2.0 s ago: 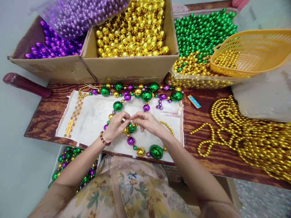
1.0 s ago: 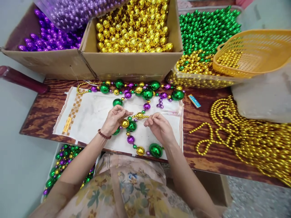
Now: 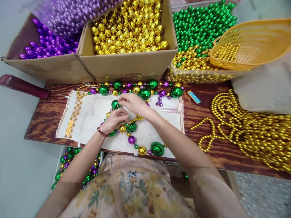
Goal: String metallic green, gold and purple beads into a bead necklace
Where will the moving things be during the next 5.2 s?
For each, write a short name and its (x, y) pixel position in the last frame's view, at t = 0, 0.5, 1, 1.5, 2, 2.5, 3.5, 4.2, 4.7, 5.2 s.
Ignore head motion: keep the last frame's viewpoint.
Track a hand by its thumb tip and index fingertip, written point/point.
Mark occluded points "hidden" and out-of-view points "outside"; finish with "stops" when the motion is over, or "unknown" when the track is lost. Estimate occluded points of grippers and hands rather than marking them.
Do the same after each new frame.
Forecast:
pink thread snips: (171, 110) (171, 110) (171, 110) (171, 110) (171, 110) (171, 110) (171, 110) (140, 114) (132, 118) (132, 118)
left hand: (130, 116)/(126, 116) (128, 117)/(124, 116) (127, 116)/(123, 117) (125, 114)/(123, 116) (123, 112)/(119, 112) (128, 117)/(123, 118) (129, 111)/(124, 112) stops
right hand: (123, 101)/(121, 102) (132, 117)/(132, 122) (128, 116)/(125, 118) (125, 114)/(125, 116) (143, 114)/(144, 116) (136, 122)/(138, 124) (172, 111)/(172, 109) (144, 116)/(142, 115) (134, 120)/(134, 123) (134, 120)/(134, 124)

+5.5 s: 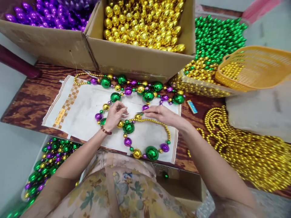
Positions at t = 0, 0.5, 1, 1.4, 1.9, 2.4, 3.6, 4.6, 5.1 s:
pink thread snips: (142, 113) (167, 114) (170, 115) stops
blue lighter: (192, 107) (192, 107) (194, 106) (191, 103) (140, 112) (127, 110) (118, 100) (115, 104) (128, 100)
left hand: (128, 108)/(123, 109) (168, 138)/(166, 141) (193, 204)/(196, 202) (131, 131)/(130, 123) (123, 124)/(123, 122) (118, 117)/(120, 112) (111, 114)/(104, 107) (113, 114)/(106, 107) (116, 113)/(113, 108)
right hand: (146, 116)/(143, 117) (168, 117)/(166, 113) (193, 110)/(191, 109) (193, 106)/(190, 106) (141, 115)/(139, 115) (123, 108)/(131, 113) (117, 104)/(114, 107) (113, 103)/(123, 106) (121, 101)/(128, 104)

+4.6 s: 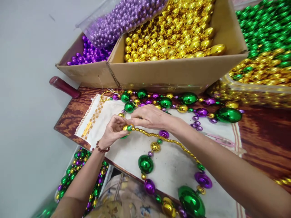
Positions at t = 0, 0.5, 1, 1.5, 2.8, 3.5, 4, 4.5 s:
green, gold and purple bead necklace: (150, 148) (151, 149) (156, 151) (162, 155) (161, 154) (161, 155) (162, 154) (160, 149)
blue lighter: (132, 121) (146, 117) (164, 154) (171, 172) (170, 173) (171, 169) stops
left hand: (129, 132)/(123, 123) (133, 131)/(129, 125) (152, 150)/(152, 147) (159, 161)/(162, 160) (160, 159)/(161, 155) (160, 160)/(162, 156) (159, 159)/(165, 160) (160, 155)/(163, 152)
right hand: (129, 120)/(141, 124) (137, 119)/(147, 121) (166, 149)/(160, 160) (176, 162)/(164, 172) (175, 163)/(163, 171) (176, 162)/(165, 169) (176, 161)/(166, 171) (175, 158)/(167, 167)

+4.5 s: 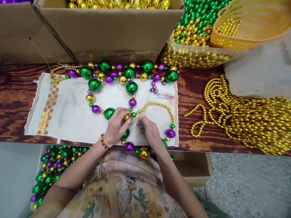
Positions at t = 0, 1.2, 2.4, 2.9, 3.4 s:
blue lighter: (142, 125) (171, 89) stops
left hand: (131, 118)/(133, 114) (114, 104)/(117, 99) (3, 81)/outside (95, 114)/(92, 97) (51, 115)/(49, 105)
right hand: (143, 116)/(138, 125) (145, 101)/(141, 95) unknown

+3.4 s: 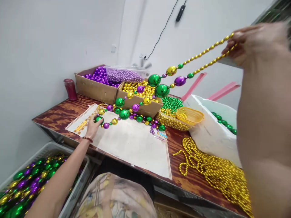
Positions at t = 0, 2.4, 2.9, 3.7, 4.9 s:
green, gold and purple bead necklace: (148, 92) (19, 207) hidden hidden hidden
white basket of necklaces: (41, 182) (27, 197) (27, 193) (30, 200) (85, 156)
left hand: (103, 119)/(99, 115) outside outside (71, 160)/(64, 157) (102, 106)/(104, 107)
right hand: (230, 43)/(230, 39) (68, 160)/(58, 159) (75, 167)/(75, 165) (96, 165)/(91, 166) (133, 145)/(132, 150)

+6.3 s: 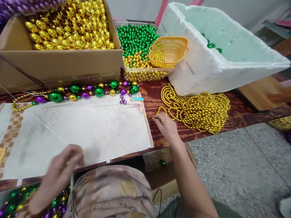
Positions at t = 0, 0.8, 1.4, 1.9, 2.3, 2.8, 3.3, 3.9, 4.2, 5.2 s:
long strand of small gold beads: (198, 110) (201, 112) (188, 109) (191, 108) (191, 108) (192, 109) (190, 110) (191, 112) (190, 112) (188, 113)
thin white thread: (50, 130) (80, 119) (77, 115) (80, 115) (82, 116) (82, 114) (84, 120) (85, 117) (84, 118) (88, 122)
left hand: (84, 155)/(82, 156) (123, 124)/(122, 125) (116, 118)/(115, 120) (119, 119)/(119, 121) (126, 122)/(124, 124) (127, 120)/(125, 121) (125, 122)/(126, 121) (122, 121)/(123, 126) (121, 120)/(122, 123) (122, 119)/(121, 124)
right hand: (155, 119)/(153, 120) (149, 116)/(148, 119) (119, 128)/(118, 131) (120, 133)/(119, 135) (127, 127)/(123, 124) (131, 126)/(129, 129) (127, 123)/(120, 118) (127, 122)/(125, 122) (127, 119)/(124, 121) (131, 109)/(131, 113)

